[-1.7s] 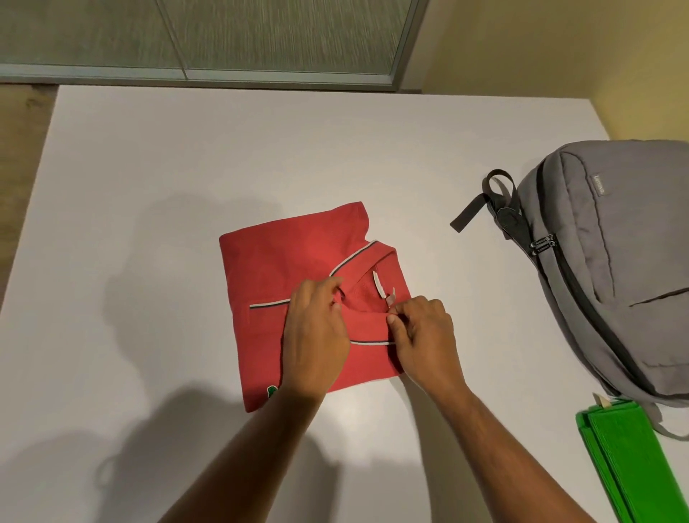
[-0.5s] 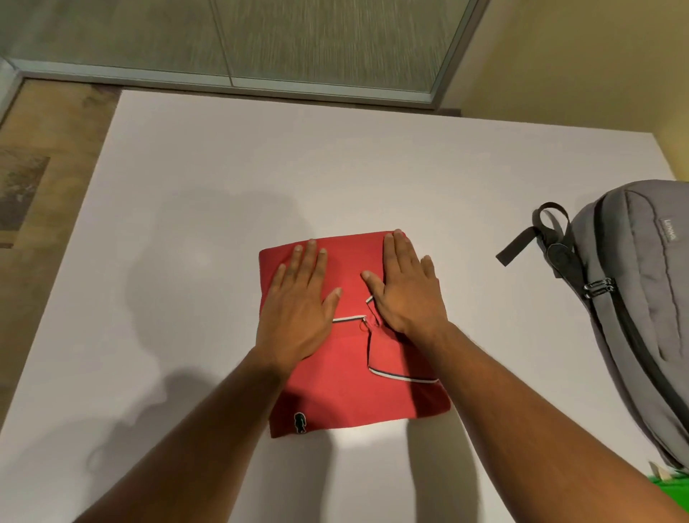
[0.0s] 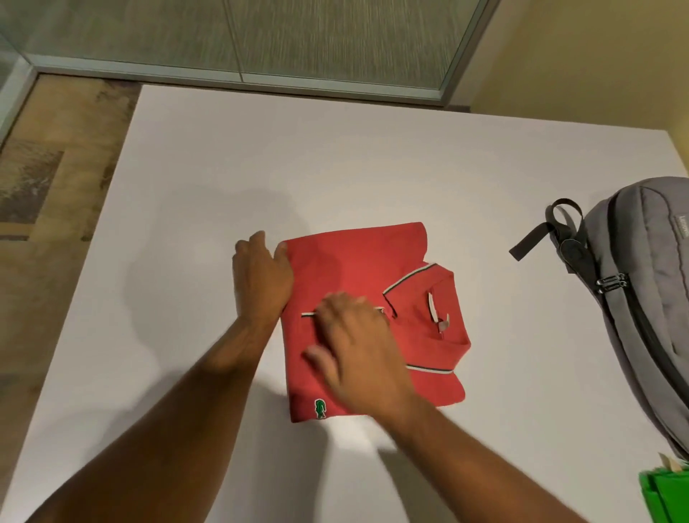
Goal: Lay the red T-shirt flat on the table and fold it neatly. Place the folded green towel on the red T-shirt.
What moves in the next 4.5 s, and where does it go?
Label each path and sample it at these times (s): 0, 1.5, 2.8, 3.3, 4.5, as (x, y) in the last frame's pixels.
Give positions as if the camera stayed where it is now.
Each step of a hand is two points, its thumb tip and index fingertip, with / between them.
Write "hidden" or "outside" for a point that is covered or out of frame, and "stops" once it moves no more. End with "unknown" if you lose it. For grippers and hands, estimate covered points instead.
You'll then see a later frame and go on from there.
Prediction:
folded green towel: (668, 496) (668, 496) outside outside (385, 312)
left hand: (278, 245)/(265, 232) (371, 303)/(357, 269) outside/(678, 481) (660, 501)/(657, 478) (351, 240)/(361, 228)
right hand: (317, 336)/(329, 299) (377, 375)/(387, 333) outside outside (399, 346)/(413, 327)

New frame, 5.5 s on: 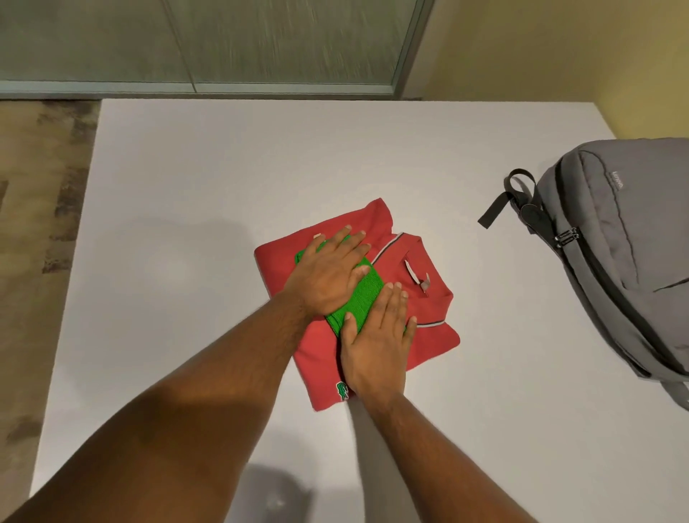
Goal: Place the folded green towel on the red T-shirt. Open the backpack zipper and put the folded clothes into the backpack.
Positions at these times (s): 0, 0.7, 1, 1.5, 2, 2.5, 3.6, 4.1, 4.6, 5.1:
red polo shirt: (353, 306) (273, 346) (228, 379) (188, 426) (189, 424) (191, 428) (170, 401) stops
folded green towel: (347, 291) (261, 342) (211, 385) (164, 437) (169, 434) (174, 436) (153, 427) stops
gray backpack: (627, 257) (627, 257) (627, 257) (627, 257) (627, 257) (627, 257) (627, 257) (627, 257) (627, 257) (647, 252)
left hand: (364, 265)/(368, 243) (239, 327)/(222, 302) (173, 378)/(153, 352) (105, 450)/(84, 420) (108, 448)/(88, 418) (140, 443)/(108, 411) (342, 347)/(318, 314) (502, 322)/(472, 287) (631, 320)/(621, 278) (638, 331)/(671, 313)
right hand: (354, 313)/(392, 287) (272, 366)/(276, 311) (219, 409)/(214, 350) (160, 477)/(152, 410) (159, 481)/(154, 412) (170, 479)/(179, 406) (371, 369)/(383, 320) (549, 344)/(542, 306) (657, 337)/(672, 305) outside

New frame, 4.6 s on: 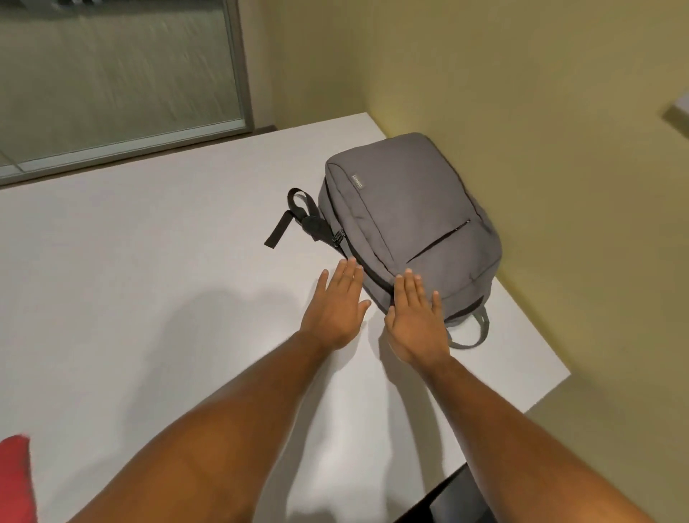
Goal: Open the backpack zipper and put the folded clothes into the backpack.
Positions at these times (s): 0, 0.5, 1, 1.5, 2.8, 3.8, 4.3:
gray backpack: (409, 224) (410, 229) (407, 233) (375, 263) (145, 396) (145, 411) (155, 404)
left hand: (367, 298)/(358, 264) (397, 300)/(416, 277) (381, 295)/(385, 294) (321, 318)/(329, 308) outside outside outside/(10, 459)
right hand: (392, 304)/(401, 274) (471, 314)/(471, 273) (456, 322)/(455, 286) (411, 358)/(407, 320) (217, 517)/(219, 461) outside/(132, 449) (123, 517)/(137, 422)

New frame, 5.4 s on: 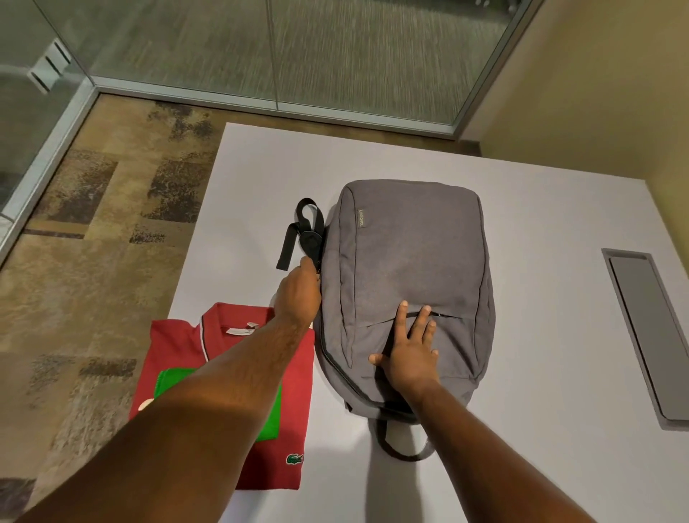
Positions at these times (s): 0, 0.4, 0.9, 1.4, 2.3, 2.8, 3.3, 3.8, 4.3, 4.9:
left hand: (313, 281)/(312, 279) (287, 337)/(304, 339) (315, 382)/(321, 390) (320, 367)/(324, 386) (319, 364)/(317, 351) (445, 408)/(440, 392) (439, 411)/(444, 414) (436, 415)/(437, 413) (430, 412)/(427, 416) (387, 409)/(396, 423)
right hand: (372, 355)/(409, 301) (372, 355)/(405, 306) (352, 375)/(355, 365) (334, 385)/(335, 388) (465, 426)/(463, 422) (471, 418)/(466, 423) (498, 384)/(495, 377) (503, 320)/(498, 317) (505, 302)/(498, 301) (440, 366)/(446, 343)

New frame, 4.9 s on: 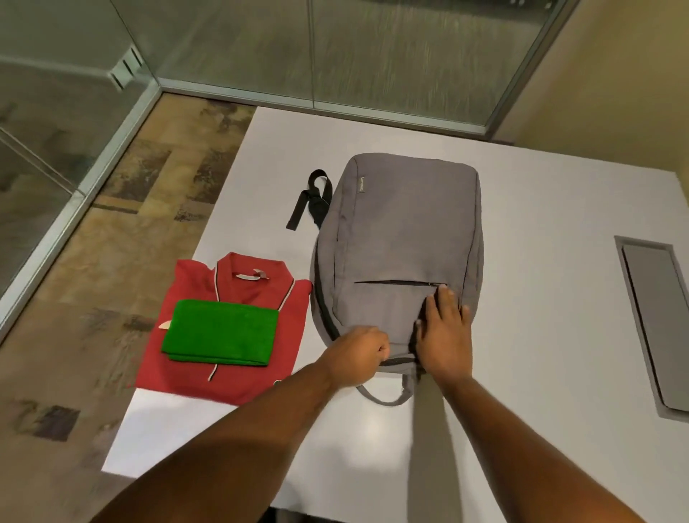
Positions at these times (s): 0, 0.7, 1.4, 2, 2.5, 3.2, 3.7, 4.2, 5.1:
red polo shirt: (226, 330) (231, 334) (236, 338) (236, 345) (262, 382) (354, 437) (357, 438) (357, 438) (363, 427)
folded green towel: (221, 333) (228, 338) (233, 339) (231, 347) (253, 376) (340, 435) (343, 436) (342, 437) (348, 433)
left hand: (367, 352)/(372, 361) (223, 309)/(231, 264) (223, 315)/(214, 252) (224, 315)/(219, 288) (271, 290)/(290, 282) (386, 356)/(395, 348) (376, 344)/(404, 349) (379, 351)/(416, 344) (391, 299)/(430, 308)
right hand: (425, 325)/(433, 305) (239, 308)/(273, 266) (226, 315)/(255, 270) (230, 315)/(234, 299) (276, 342)/(275, 332) (378, 420)/(373, 408) (385, 419)/(378, 410) (388, 411)/(379, 407) (402, 415)/(387, 405)

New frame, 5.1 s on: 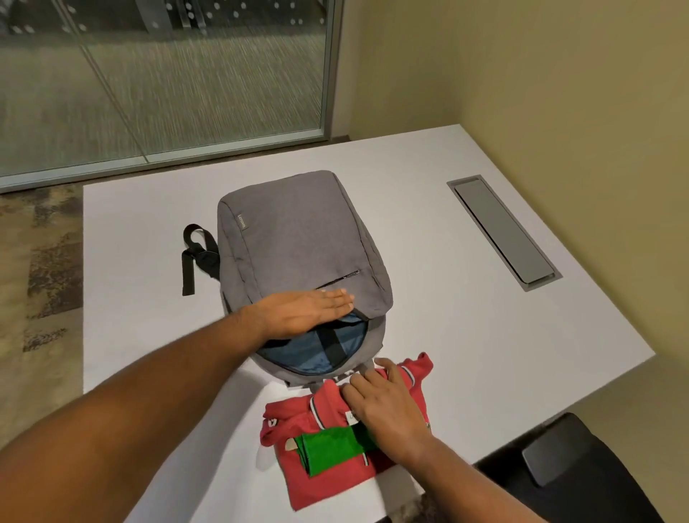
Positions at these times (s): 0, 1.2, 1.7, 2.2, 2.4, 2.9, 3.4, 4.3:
red polo shirt: (349, 431) (320, 321) (312, 295) (312, 291) (313, 290) (314, 289) (314, 289) (308, 295)
folded green towel: (339, 445) (313, 326) (307, 298) (308, 292) (309, 288) (309, 283) stops
gray backpack: (304, 272) (310, 260) (311, 264) (310, 264) (309, 263) (307, 257) (307, 256) (308, 262)
left hand: (318, 310)/(352, 301) (296, 180)/(340, 161) (288, 167)/(337, 151) (284, 162)/(333, 143) (288, 160)/(338, 139) (282, 152)/(332, 130) (286, 149)/(337, 128) (297, 170)/(338, 154)
right hand: (374, 399)/(358, 399) (336, 292)/(324, 287) (332, 268)/(317, 255) (310, 290)/(329, 262) (285, 277)/(313, 242) (285, 258)/(311, 245) (251, 282)/(261, 249) (338, 291)/(363, 273)

